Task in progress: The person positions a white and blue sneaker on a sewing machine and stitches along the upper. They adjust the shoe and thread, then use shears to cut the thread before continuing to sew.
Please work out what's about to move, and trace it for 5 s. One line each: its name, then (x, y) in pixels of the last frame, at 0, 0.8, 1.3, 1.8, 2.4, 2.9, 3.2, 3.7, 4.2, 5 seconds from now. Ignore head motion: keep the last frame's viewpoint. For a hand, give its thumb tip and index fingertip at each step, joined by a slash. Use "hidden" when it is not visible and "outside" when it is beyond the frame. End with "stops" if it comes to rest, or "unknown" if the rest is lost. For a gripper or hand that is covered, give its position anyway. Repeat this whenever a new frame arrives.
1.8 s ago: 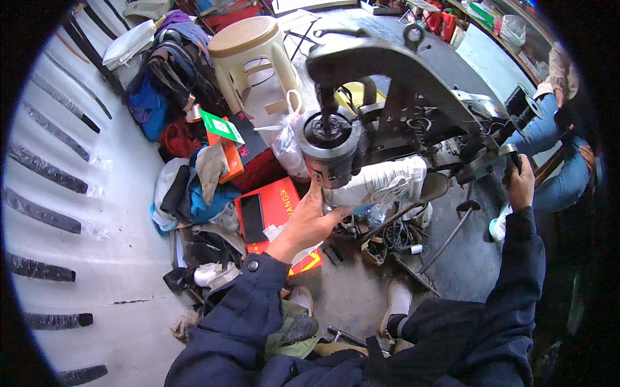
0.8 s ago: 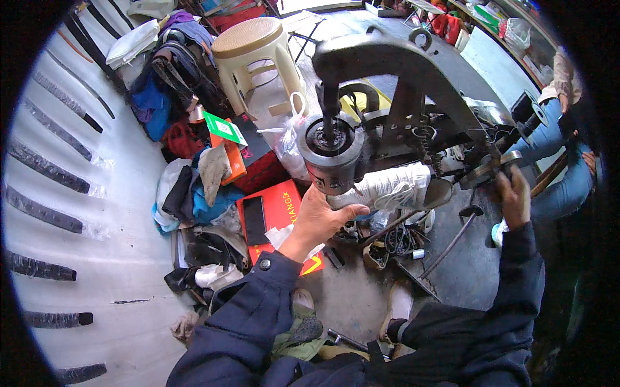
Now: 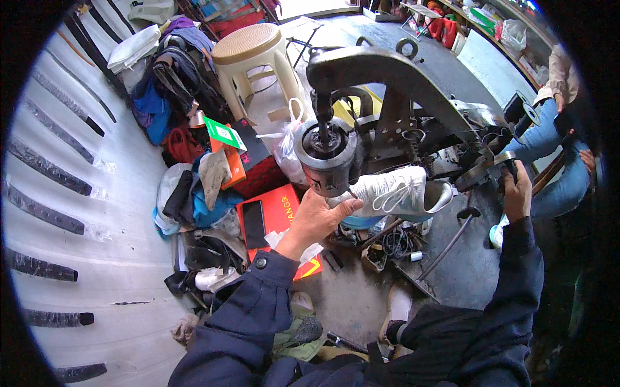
left hand: (363, 204)/(356, 186) (366, 204)/(349, 184) (365, 204)/(355, 186) (365, 202)/(350, 177) (363, 204)/(348, 175) (305, 192)/(302, 189) (336, 214)/(316, 187) (351, 209)/(337, 183) (346, 208)/(334, 178) (347, 215)/(330, 178)
right hand: (507, 169)/(506, 162) (454, 200)/(456, 191) (503, 176)/(503, 170) (510, 169)/(508, 162) (501, 173)/(498, 168) (458, 200)/(462, 194) (454, 198)/(456, 196) (500, 181)/(499, 177) (509, 170)/(510, 168) (470, 188)/(469, 184)

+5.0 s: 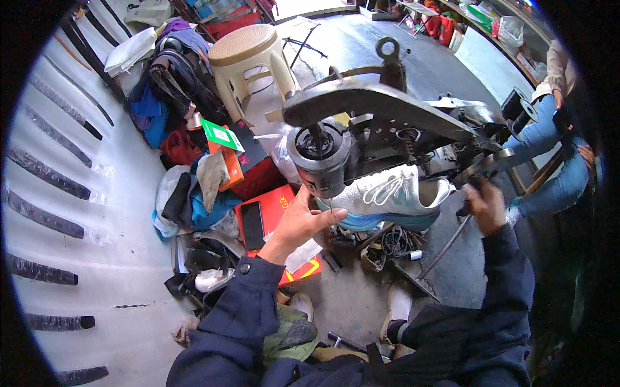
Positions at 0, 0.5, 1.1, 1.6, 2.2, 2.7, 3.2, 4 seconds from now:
white and blue sneaker: (384, 197) (382, 198) (379, 198) (379, 198) (375, 192) (372, 197) (372, 199) (358, 199)
sewing machine hand crank wheel: (482, 168) (485, 168) (486, 168) (485, 168) (486, 168) (488, 167) (497, 164) (490, 167)
left hand: (344, 215)/(327, 178) (342, 212)/(329, 173) (339, 214)/(327, 176) (353, 209)/(329, 180) (351, 217)/(311, 168) (351, 211)/(330, 172) (356, 213)/(331, 175) (344, 211)/(314, 168)
right hand: (469, 186)/(468, 183) (460, 200)/(461, 199) (479, 184)/(475, 183) (480, 183)/(476, 177) (460, 199)/(460, 193) (461, 195)/(463, 198) (516, 166)/(515, 163) (464, 191)/(467, 194)

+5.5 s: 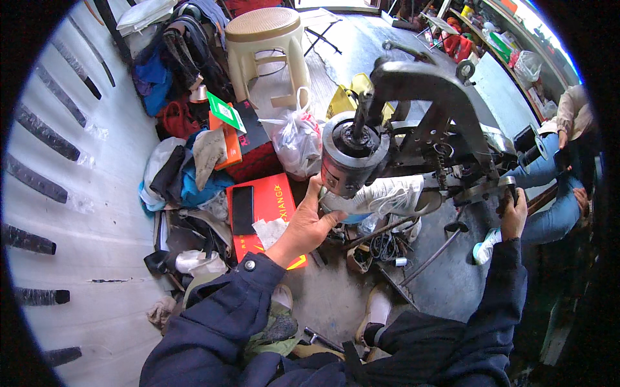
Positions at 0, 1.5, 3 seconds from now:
left hand: (346, 215)/(337, 182) (345, 218)/(339, 180) (358, 216)/(344, 169)
right hand: (509, 193)/(508, 193) (485, 201)/(486, 197) (476, 202)/(476, 198)

